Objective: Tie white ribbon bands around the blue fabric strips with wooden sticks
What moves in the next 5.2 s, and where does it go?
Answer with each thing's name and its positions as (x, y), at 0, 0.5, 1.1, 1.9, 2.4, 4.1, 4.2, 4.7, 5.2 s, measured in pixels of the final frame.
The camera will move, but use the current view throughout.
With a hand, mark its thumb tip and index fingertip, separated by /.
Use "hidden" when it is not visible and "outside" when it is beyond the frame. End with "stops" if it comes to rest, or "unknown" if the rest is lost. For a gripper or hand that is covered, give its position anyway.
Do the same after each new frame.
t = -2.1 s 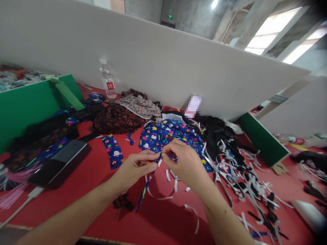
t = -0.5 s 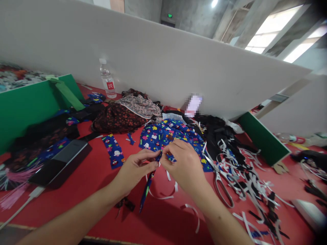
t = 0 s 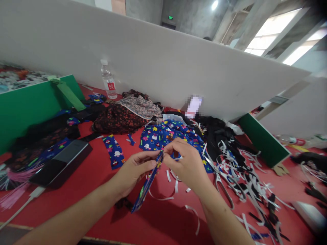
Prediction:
blue patterned fabric strip with wooden stick: (148, 182) (149, 176) (148, 177) (150, 174) (142, 176) (148, 153) stops
pale pink tassel with cord: hidden hidden hidden hidden hidden hidden hidden (172, 114) (174, 101)
left hand: (158, 162)/(158, 152) (152, 156)/(153, 149) (149, 154)/(153, 149) (151, 155)/(157, 147) (148, 167)/(154, 158) (156, 155)/(158, 156) (155, 156)/(157, 155) (155, 158)/(157, 158) (156, 155)/(157, 155)
right hand: (167, 155)/(167, 159) (172, 149)/(170, 151) (176, 159)/(178, 163) (178, 151)/(173, 149) (167, 180)/(163, 156) (175, 100)/(175, 99) (176, 101)/(176, 101) (174, 108)/(174, 108) (175, 97)/(175, 97)

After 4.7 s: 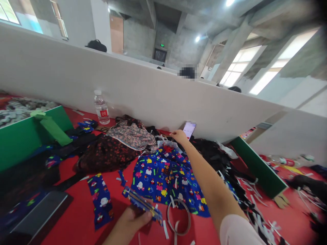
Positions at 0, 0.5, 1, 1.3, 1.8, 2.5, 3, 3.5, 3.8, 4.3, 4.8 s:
blue patterned fabric strip with wooden stick: (143, 204) (143, 204) (139, 196) (152, 161) (142, 151) (125, 143) (159, 191) (139, 200) (145, 210) stops
pale pink tassel with cord: (167, 140) (168, 129) (166, 144) (153, 152) (152, 155) (143, 148) (164, 174) (171, 204) (170, 222) hidden hidden
left hand: (150, 210)/(152, 206) (151, 209)/(153, 203) (148, 205)/(150, 194) (148, 157)/(153, 157) (140, 147)/(143, 149) (123, 139)/(128, 140) (167, 206)/(172, 187) (152, 216)/(152, 189) (159, 226)/(159, 201) (161, 226)/(161, 211) (158, 219)/(159, 200)
right hand: (169, 134)/(169, 133) (170, 125)/(169, 124) (171, 135)/(171, 139) (157, 157)/(158, 158) (154, 165)/(152, 162) (161, 135)/(159, 133) (181, 171)/(178, 170) (183, 203)/(176, 191) (179, 212)/(175, 210) (167, 217)/(162, 212) (166, 217)/(162, 219)

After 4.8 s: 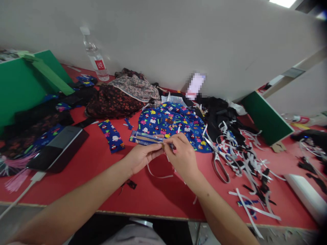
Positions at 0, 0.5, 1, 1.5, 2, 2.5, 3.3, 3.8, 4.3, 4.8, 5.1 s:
left hand: (161, 145)/(162, 134) (159, 144)/(161, 137) (158, 143)/(159, 138) (156, 142)/(156, 136) (158, 143)/(160, 139) (158, 142)/(158, 137) (156, 142)/(156, 138) (156, 142)/(157, 134) (156, 141)/(155, 136) stops
right hand: (167, 143)/(164, 145) (167, 145)/(164, 147) (168, 146)/(165, 148) (169, 147)/(164, 142) (168, 145)/(164, 145) (168, 147)/(163, 142) (175, 147)/(172, 149) (177, 148)/(174, 148) (175, 149)/(175, 144) (173, 147)/(171, 141) (173, 145)/(171, 140)

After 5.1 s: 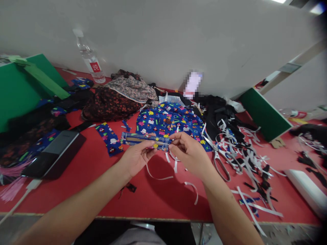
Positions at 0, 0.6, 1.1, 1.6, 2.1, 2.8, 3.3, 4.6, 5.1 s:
blue patterned fabric strip with wooden stick: (145, 142) (145, 142) (143, 141) (141, 141) (143, 141) (142, 140) (142, 139) (210, 127) (186, 131)
left hand: (152, 142)/(151, 139) (152, 143)/(151, 140) (152, 142)/(151, 138) (152, 140)/(150, 138) (153, 142)/(151, 138) (154, 141)/(150, 137) (151, 139)/(149, 136) (177, 184)/(172, 153) unknown
right hand: (171, 146)/(170, 141) (166, 146)/(170, 150) (163, 145)/(167, 148) (163, 145)/(165, 146) (163, 144)/(167, 148) (158, 148)/(158, 143) (161, 148)/(160, 146) (216, 144)/(223, 129) (200, 152)/(206, 136)

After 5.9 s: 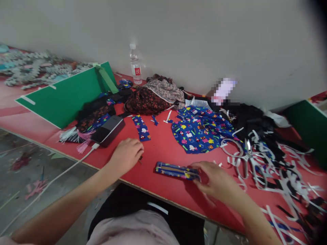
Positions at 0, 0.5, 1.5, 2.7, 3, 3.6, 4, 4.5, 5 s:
blue patterned fabric strip with wooden stick: (177, 171) (168, 158) (168, 158) (168, 158) hidden hidden hidden hidden hidden
blue patterned fabric strip: (141, 128) (144, 132) (175, 144) (178, 158) (176, 157) (175, 159) stops
left hand: (143, 150)/(142, 152) (145, 128)/(150, 129) (165, 141)/(165, 140) (164, 148)/(163, 146) (162, 146)/(161, 143) (161, 149)/(162, 148) (161, 149)/(163, 149) (161, 150)/(162, 150) (158, 149)/(161, 147)
right hand: (199, 178)/(193, 167) (187, 160)/(186, 156) (197, 146)/(198, 142) (200, 166)/(197, 164) (198, 166)/(194, 162) (197, 170)/(193, 165) (196, 170)/(192, 166) stops

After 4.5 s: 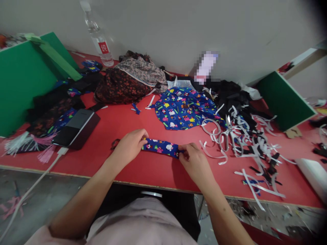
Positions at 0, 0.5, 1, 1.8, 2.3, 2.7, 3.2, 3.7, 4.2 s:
blue patterned fabric strip with wooden stick: hidden hidden hidden hidden (169, 143) (158, 115) (158, 123) (155, 123) (171, 138)
blue patterned fabric strip: (161, 147) (160, 147) (164, 148) (164, 148) (169, 141) (158, 116) (159, 123) (155, 123) (171, 138)
pale pink tassel with cord: hidden hidden hidden hidden (202, 170) (185, 141) (177, 142) (152, 148) hidden
left hand: (146, 140)/(147, 140) (142, 140)/(146, 138) (173, 166)/(166, 140) (169, 167)/(170, 143) (158, 140)/(158, 141) (158, 113)/(157, 105) (153, 110)/(158, 108) (161, 119)/(165, 124) (167, 138)/(164, 151)
right hand: (183, 154)/(179, 150) (182, 154)/(178, 151) (182, 154)/(178, 151) (178, 159)/(174, 152) (180, 148)/(177, 145) (172, 128)/(175, 132) (169, 131)/(167, 135) (169, 133)/(167, 131) (181, 126)/(180, 132)

